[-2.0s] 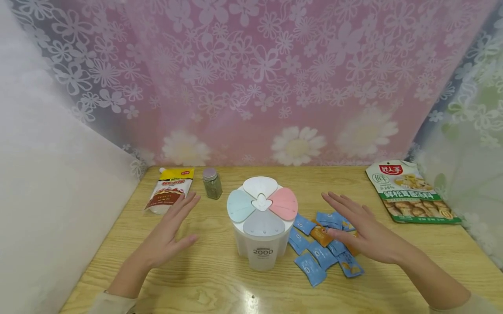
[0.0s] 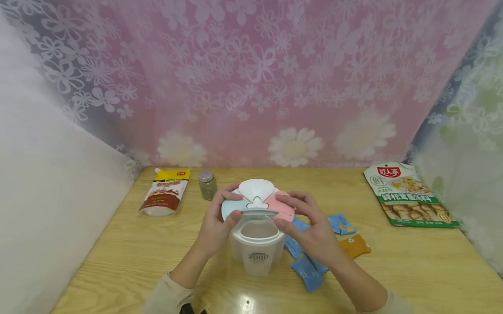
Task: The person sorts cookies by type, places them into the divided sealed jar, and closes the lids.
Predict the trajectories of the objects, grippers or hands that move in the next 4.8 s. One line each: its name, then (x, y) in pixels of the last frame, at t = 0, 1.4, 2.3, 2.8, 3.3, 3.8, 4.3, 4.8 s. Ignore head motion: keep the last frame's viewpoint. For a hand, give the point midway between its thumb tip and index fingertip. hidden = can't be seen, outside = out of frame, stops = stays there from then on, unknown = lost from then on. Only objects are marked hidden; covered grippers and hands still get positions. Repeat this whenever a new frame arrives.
gray-blue hinged jar lid: (259, 212) (257, 201) stops
blue cookie packet: (300, 225) (300, 225) (301, 222) (303, 215) (312, 197) (318, 199) (299, 211) (273, 219)
right hand: (283, 210) (302, 211) (303, 225) (304, 216) (321, 201) (325, 203) (306, 217) (288, 233)

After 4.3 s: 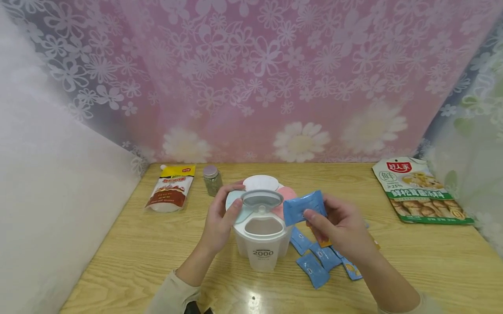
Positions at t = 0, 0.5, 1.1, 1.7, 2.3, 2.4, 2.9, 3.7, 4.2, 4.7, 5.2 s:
blue cookie packet: (304, 208) (278, 217) (274, 220) hidden hidden hidden hidden hidden hidden hidden hidden
blue cookie packet: (299, 241) (299, 241) (299, 241) (299, 241) (299, 241) (299, 241) (299, 241) (299, 241) (299, 241) (301, 238) (306, 228)
right hand: (312, 214) (293, 230) (291, 231) (299, 225) (315, 221) (315, 223) (309, 227) (298, 232) (300, 238) (301, 234) (310, 227)

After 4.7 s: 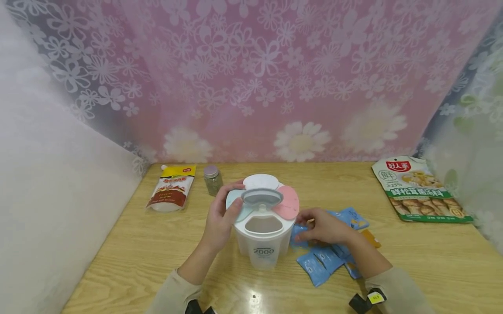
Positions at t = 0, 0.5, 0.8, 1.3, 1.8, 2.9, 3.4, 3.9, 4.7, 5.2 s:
blue cookie packet: (301, 235) (306, 225) (312, 223) (318, 221) (302, 209) hidden hidden hidden hidden hidden
right hand: (301, 232) (310, 225) (318, 224) (329, 221) (318, 209) (294, 220) (310, 216) (320, 208) (327, 210) (338, 209)

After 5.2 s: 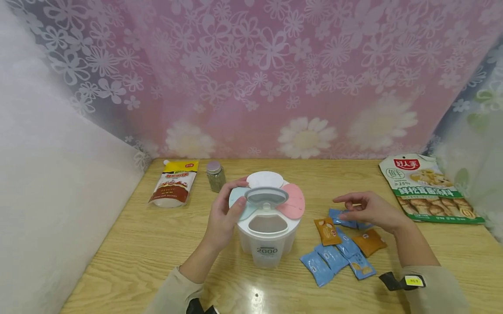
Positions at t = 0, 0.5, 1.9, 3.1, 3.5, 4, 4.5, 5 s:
blue cookie packet: (343, 218) (342, 217) (340, 200) (286, 216) (274, 228) hidden hidden hidden
right hand: (343, 208) (345, 213) (346, 194) (309, 221) (297, 223) (328, 207) (347, 203) (356, 203)

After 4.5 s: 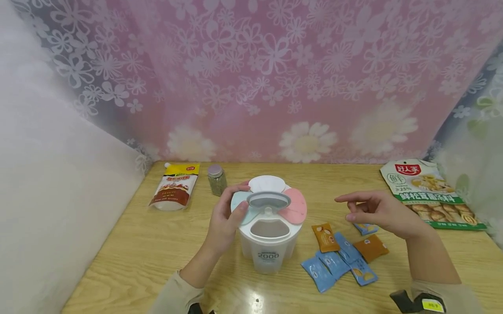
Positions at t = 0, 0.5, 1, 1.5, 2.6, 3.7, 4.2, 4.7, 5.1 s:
blue cookie packet: (365, 227) (365, 227) (365, 227) (362, 222) (357, 215) (348, 213) (330, 222) (302, 217) (284, 229)
right hand: (349, 208) (357, 208) (362, 215) (363, 216) (358, 207) (356, 206) (341, 214) (322, 220) (301, 228)

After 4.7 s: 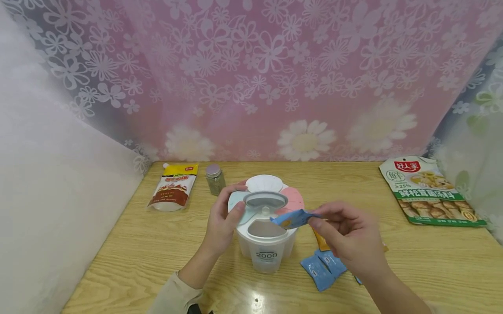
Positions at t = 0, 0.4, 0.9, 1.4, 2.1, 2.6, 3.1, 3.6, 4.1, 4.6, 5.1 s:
blue cookie packet: (292, 219) (275, 230) hidden hidden hidden hidden hidden hidden hidden hidden hidden
blue cookie packet: (317, 272) (317, 272) (317, 272) (317, 272) (317, 272) (317, 272) (318, 273) (322, 271) (324, 267) (327, 264) (309, 227)
right hand: (319, 219) (299, 228) (297, 226) (311, 231) (328, 259) (321, 255) (317, 264) (322, 264) (325, 256) (331, 251) (327, 222)

